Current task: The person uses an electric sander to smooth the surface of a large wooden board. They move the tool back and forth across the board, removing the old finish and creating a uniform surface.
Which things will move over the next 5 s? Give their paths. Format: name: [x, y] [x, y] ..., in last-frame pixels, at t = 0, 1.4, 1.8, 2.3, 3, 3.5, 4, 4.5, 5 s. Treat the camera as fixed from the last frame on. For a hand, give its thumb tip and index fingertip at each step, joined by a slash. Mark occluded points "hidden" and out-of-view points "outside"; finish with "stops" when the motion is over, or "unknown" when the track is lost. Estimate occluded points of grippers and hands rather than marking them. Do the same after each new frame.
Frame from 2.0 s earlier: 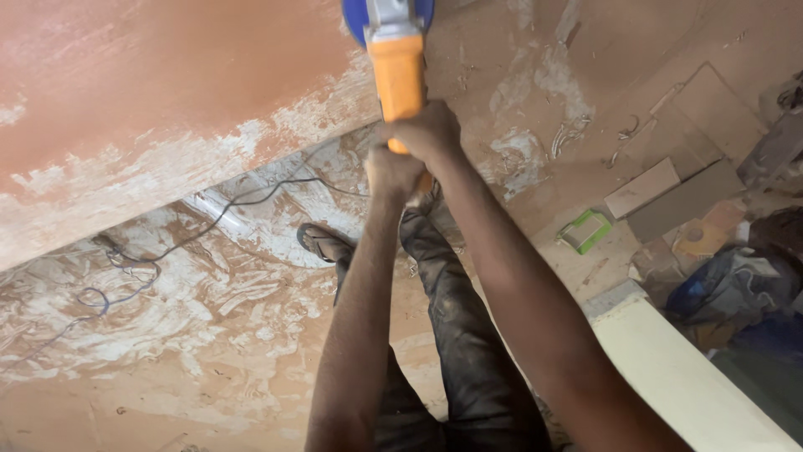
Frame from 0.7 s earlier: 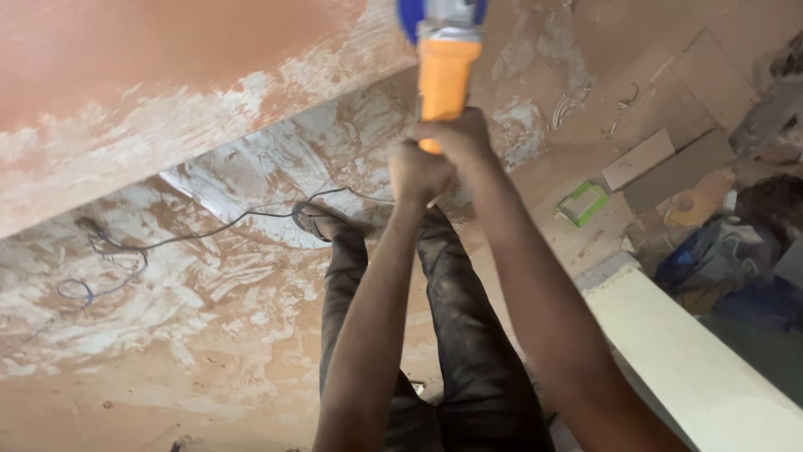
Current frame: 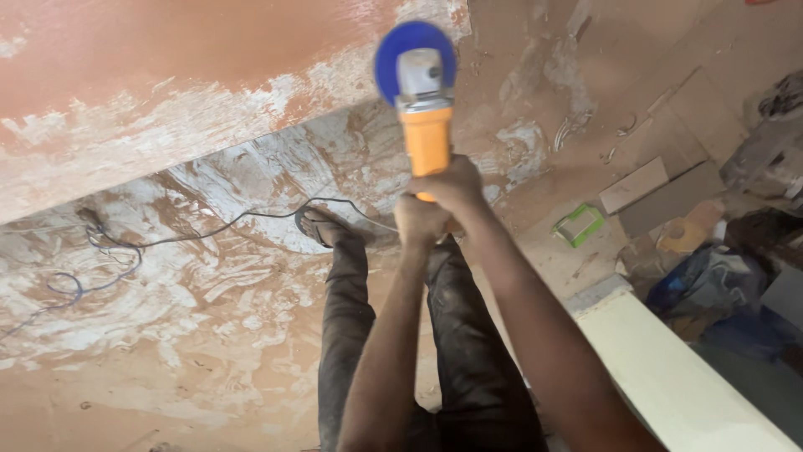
orange electric sander with blue disc: [427, 129] [310, 167] [405, 112] [383, 148] outside [473, 124] outside [424, 150] [444, 138]
left hand: [456, 194]/[433, 197] [380, 211]/[362, 199] [439, 182]/[420, 193] [421, 208]/[401, 215] [498, 86]/[466, 84] [479, 192]/[452, 186] [463, 100]/[431, 98] [430, 216]/[405, 206] [444, 202]/[422, 204]
right hand: [412, 187]/[427, 168] [332, 225]/[352, 197] [393, 175]/[414, 161] [373, 204]/[392, 185] [456, 54]/[461, 48] [439, 175]/[445, 165] [421, 54]/[435, 39] [393, 192]/[406, 165] [409, 178]/[422, 166]

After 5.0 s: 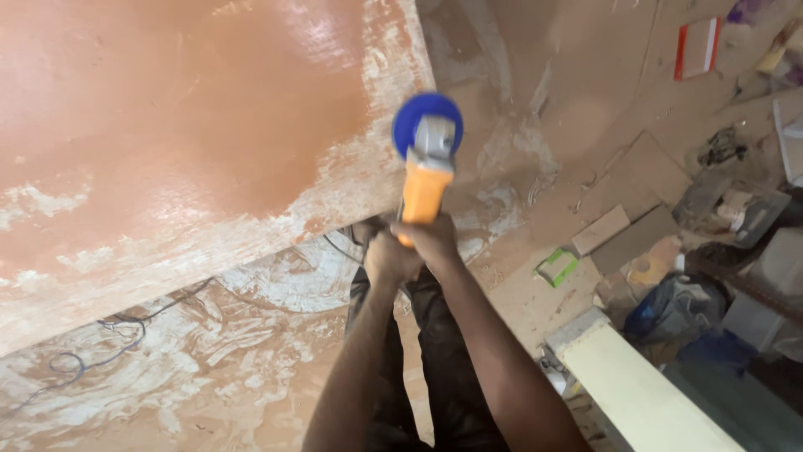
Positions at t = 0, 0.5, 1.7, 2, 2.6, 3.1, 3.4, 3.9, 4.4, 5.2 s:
orange electric sander with blue disc: [425, 186] [408, 106] [425, 161] [430, 182] [396, 66] [388, 125] [375, 80] [425, 25] [475, 55] [373, 84]
left hand: [429, 245]/[407, 248] [416, 190]/[391, 189] [430, 223]/[404, 228] [431, 249]/[405, 250] [423, 146]/[395, 153] [434, 179]/[414, 192] [423, 148]/[403, 165] [455, 105]/[413, 89] [490, 128]/[447, 121] [407, 156]/[367, 138]
right hand: [394, 224]/[405, 212] [380, 160]/[394, 155] [395, 204]/[403, 194] [397, 222]/[407, 209] [381, 131]/[395, 120] [387, 179]/[408, 162] [379, 142]/[397, 113] [411, 73]/[428, 57] [442, 98]/[457, 70] [350, 123]/[377, 87]

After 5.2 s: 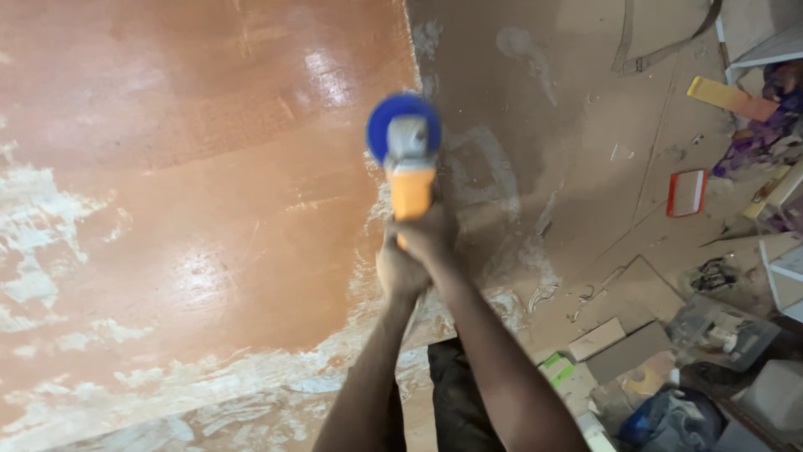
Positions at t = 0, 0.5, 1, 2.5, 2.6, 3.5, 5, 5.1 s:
orange electric sander with blue disc: [412, 185] [403, 161] [401, 85] outside outside outside outside outside
left hand: [434, 249]/[399, 227] [421, 224]/[388, 208] [434, 151]/[394, 145] outside outside outside [436, 26]/[390, 8] [441, 46]/[402, 37]
right hand: [387, 217]/[415, 188] [377, 198]/[404, 172] [380, 131]/[400, 120] outside outside outside outside outside

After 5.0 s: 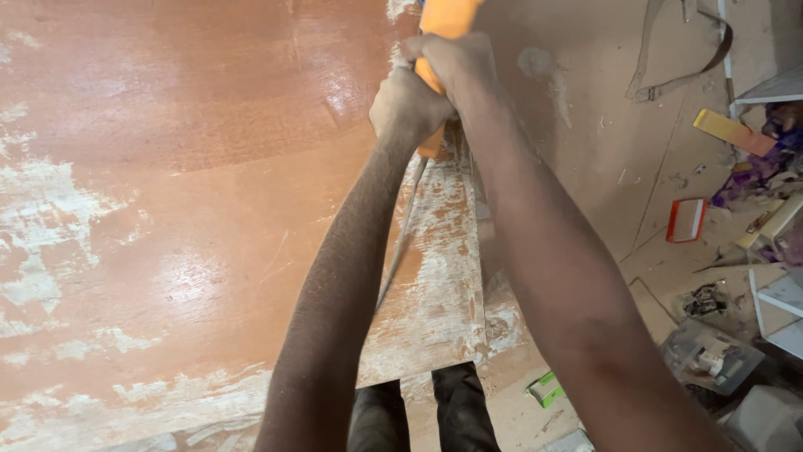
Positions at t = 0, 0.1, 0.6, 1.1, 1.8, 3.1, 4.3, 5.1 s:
orange electric sander with blue disc: [448, 15] [460, 25] [455, 44] [440, 94] [460, 106] [473, 72] [475, 246] [469, 352]
left hand: [466, 99]/[418, 79] [470, 116]/[429, 104] [473, 127]/[427, 110] [463, 184]/[422, 177] [485, 187]/[445, 178] [495, 137]/[451, 110] [485, 317]/[445, 297] [483, 403]/[448, 382]
right hand: [412, 49]/[425, 50] [423, 66]/[435, 67] [424, 77]/[447, 70] [408, 146]/[429, 134] [432, 152]/[446, 141] [451, 103]/[470, 95] [441, 279]/[452, 268] [440, 387]/[454, 357]

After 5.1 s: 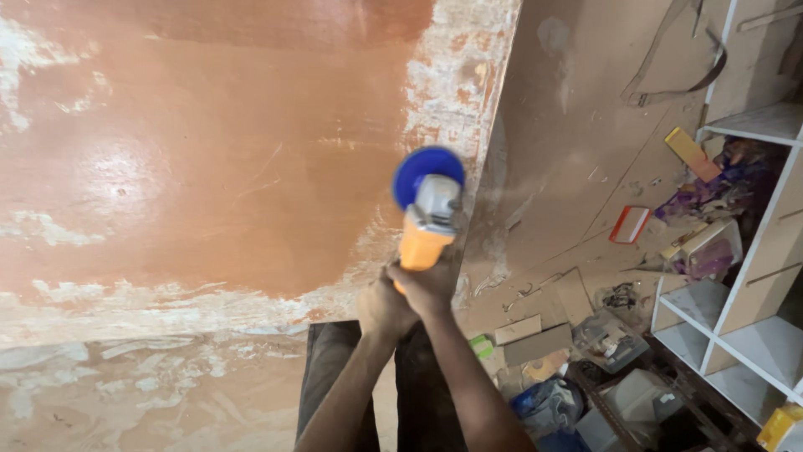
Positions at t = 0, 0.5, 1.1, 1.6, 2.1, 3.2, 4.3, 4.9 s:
orange electric sander with blue disc: [425, 242] [443, 201] [412, 232] [400, 243] [395, 248] [212, 252] [212, 244] [305, 275]
left hand: [426, 294]/[394, 272] [445, 265]/[409, 240] [417, 290]/[391, 268] [421, 291]/[396, 281] [408, 298]/[388, 293] [263, 278]/[244, 279] [263, 278]/[249, 278] [332, 312]/[321, 309]
right hand: [392, 266]/[411, 241] [409, 228]/[419, 220] [381, 263]/[394, 254] [378, 276]/[387, 260] [376, 282]/[390, 269] [222, 295]/[238, 257] [215, 296]/[233, 262] [295, 314]/[311, 295]

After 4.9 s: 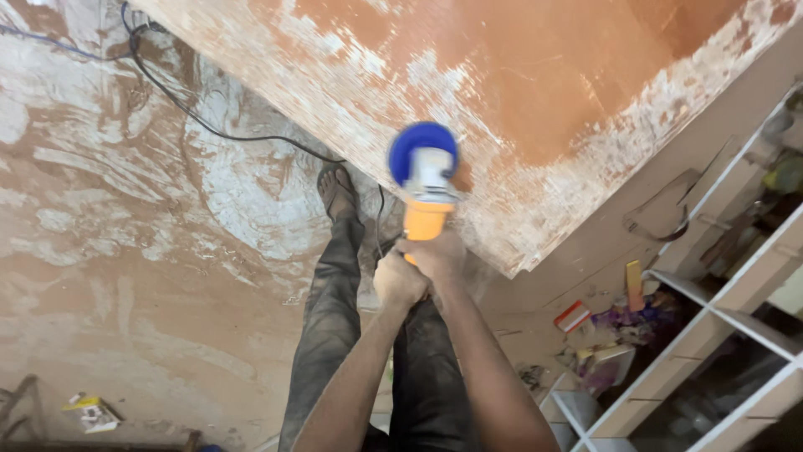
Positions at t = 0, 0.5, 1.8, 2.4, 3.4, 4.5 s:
orange electric sander with blue disc: [427, 216] [402, 217] [396, 240] [381, 216] [465, 196] [447, 115]
left hand: [431, 264]/[407, 255] [408, 265]/[379, 262] [405, 280]/[381, 284] [402, 268]/[382, 267] [451, 242]/[430, 236] [451, 165]/[416, 158]
right hand: [399, 244]/[417, 237] [376, 244]/[403, 230] [376, 271]/[399, 261] [367, 252]/[389, 232] [437, 221]/[451, 222] [418, 114]/[436, 117]

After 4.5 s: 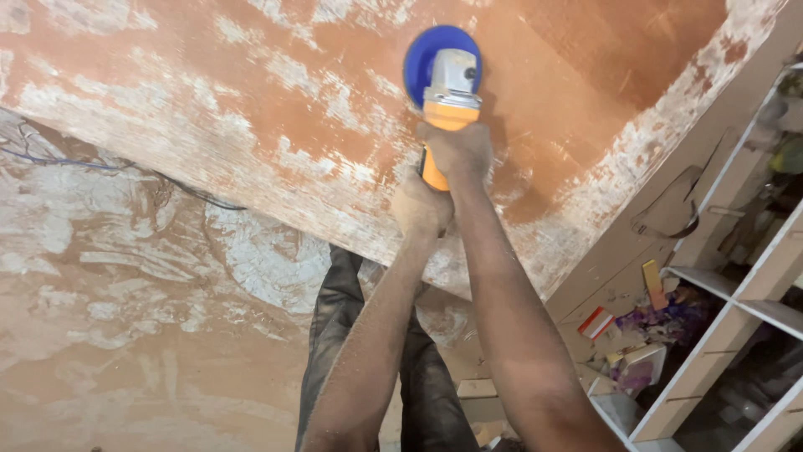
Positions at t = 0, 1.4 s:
orange electric sander with blue disc: [448, 123] [384, 85]
left hand: [462, 173]/[425, 172] [382, 154]/[365, 150]
right hand: [419, 128]/[437, 127] [365, 135]/[386, 126]

